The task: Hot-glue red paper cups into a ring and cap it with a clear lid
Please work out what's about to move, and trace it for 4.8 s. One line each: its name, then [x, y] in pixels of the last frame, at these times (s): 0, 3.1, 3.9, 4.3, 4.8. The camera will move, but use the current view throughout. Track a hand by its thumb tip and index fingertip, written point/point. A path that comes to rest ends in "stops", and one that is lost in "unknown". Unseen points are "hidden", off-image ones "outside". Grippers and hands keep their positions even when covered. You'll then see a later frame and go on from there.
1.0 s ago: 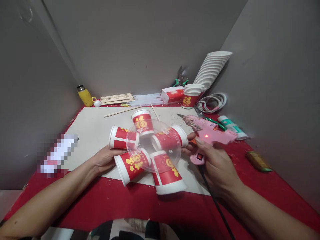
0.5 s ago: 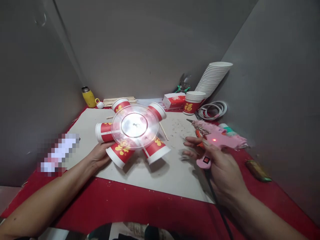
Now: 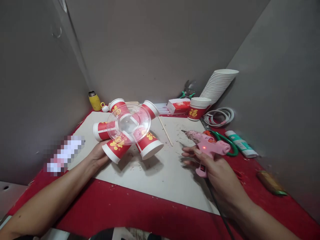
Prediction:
ring of red paper cups with clear lid: [130, 129] hidden [140, 145] [139, 143] [140, 150]
pink hot glue gun: [207, 145] [210, 153] [217, 156] [219, 158] [214, 161]
right hand: [192, 146]/[185, 148] [189, 158]/[187, 155] [195, 162]/[190, 159] [198, 166]/[192, 161] [193, 168]/[188, 163]

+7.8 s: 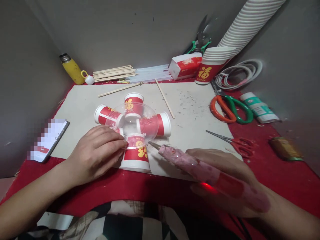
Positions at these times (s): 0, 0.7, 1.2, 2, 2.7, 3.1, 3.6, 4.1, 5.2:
ring of red paper cups with clear lid: [131, 129] [131, 129] [129, 127] [128, 123] [132, 121] stops
pink hot glue gun: [205, 175] [189, 178] [208, 149] [200, 143] [187, 143] [187, 140] [188, 143] [206, 141] [219, 127]
left hand: [119, 152]/[128, 146] [121, 153]/[130, 148] [142, 146]/[133, 149] [148, 136]/[143, 138] [151, 133]/[143, 141] [151, 134]/[146, 137] [152, 135]/[148, 135] [153, 139]/[153, 127] [158, 145]/[151, 131]
right hand: [184, 181]/[193, 181] [174, 186]/[181, 185] [187, 154]/[180, 153] [185, 150]/[189, 156] [177, 152]/[182, 156] [175, 148]/[174, 148] [178, 151]/[179, 156] [186, 148]/[179, 143] [204, 127]/[185, 137]

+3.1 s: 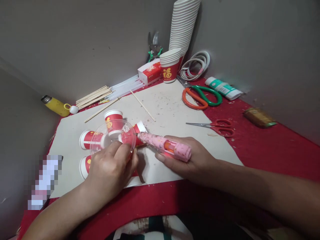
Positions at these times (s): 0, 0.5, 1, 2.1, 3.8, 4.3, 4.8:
ring of red paper cups with clear lid: [114, 141] [115, 140] [115, 141] [115, 140] [116, 148] stops
pink hot glue gun: [164, 145] [166, 147] [177, 141] [179, 128] [192, 139] [189, 148] [186, 157]
left hand: [131, 150]/[129, 153] [133, 150]/[130, 151] [136, 153]/[133, 142] [141, 158]/[134, 145] [129, 173]/[126, 175] [121, 174]/[126, 177] [120, 171]/[127, 172]
right hand: [155, 156]/[157, 156] [158, 158]/[162, 162] [162, 154]/[158, 150] [166, 132]/[161, 143] [175, 152]/[171, 157] unknown

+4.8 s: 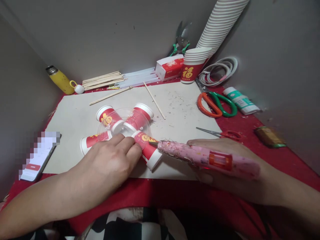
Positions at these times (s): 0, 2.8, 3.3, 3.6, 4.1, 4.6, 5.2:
ring of red paper cups with clear lid: [123, 133] [127, 137] [124, 140] [129, 139] [133, 137] stops
pink hot glue gun: [206, 157] [240, 144] [243, 161] [246, 173] [197, 176] [195, 179] [193, 182]
left hand: [126, 159]/[133, 160] [114, 160]/[122, 144] [107, 157]/[110, 152] [118, 155]/[115, 156] [127, 154]/[122, 159] [126, 155]/[125, 158] [125, 155]/[123, 161]
right hand: [188, 167]/[201, 171] [210, 151]/[194, 150] unknown

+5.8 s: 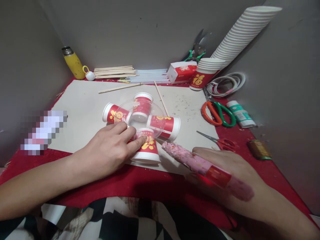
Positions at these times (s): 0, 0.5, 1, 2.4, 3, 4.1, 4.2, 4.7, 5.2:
pink hot glue gun: [202, 167] [220, 187] [196, 182] [170, 165] [165, 168] [239, 157] [251, 151] [230, 140] [242, 129]
left hand: [133, 146]/[143, 139] [111, 127]/[119, 126] [116, 127]/[118, 128] unknown
right hand: [184, 169]/[197, 176] [197, 199]/[177, 178] [183, 203]/[158, 174] [158, 171]/[160, 169] [156, 172]/[164, 174] [203, 159]/[189, 148] [215, 156]/[201, 155] [201, 138]/[191, 143] [214, 126]/[207, 134]

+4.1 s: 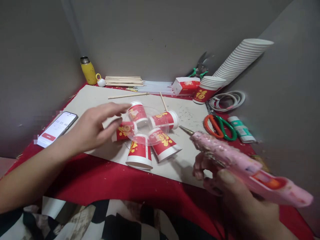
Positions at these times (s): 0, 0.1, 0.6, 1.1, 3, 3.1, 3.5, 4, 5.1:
ring of red paper cups with clear lid: [145, 133] [145, 133] [145, 132] [151, 132] stops
pink hot glue gun: [240, 165] [250, 160] [232, 149] [243, 141] [175, 186] [173, 185] [168, 185] [172, 187] [236, 181]
left hand: [121, 121]/[131, 109] [116, 110]/[119, 99] [119, 109]/[120, 114] [121, 118]/[120, 116] [133, 140]/[141, 139] [133, 141]/[141, 140] [135, 140]/[139, 139] [135, 140]/[141, 141] [124, 146]/[140, 137]
right hand: [207, 165]/[194, 154] [218, 162]/[204, 161] [205, 146]/[195, 150] [217, 136]/[211, 143] [164, 189]/[171, 189] [163, 188]/[173, 190] [161, 188]/[171, 189] [166, 194]/[169, 189] [206, 175]/[203, 178]

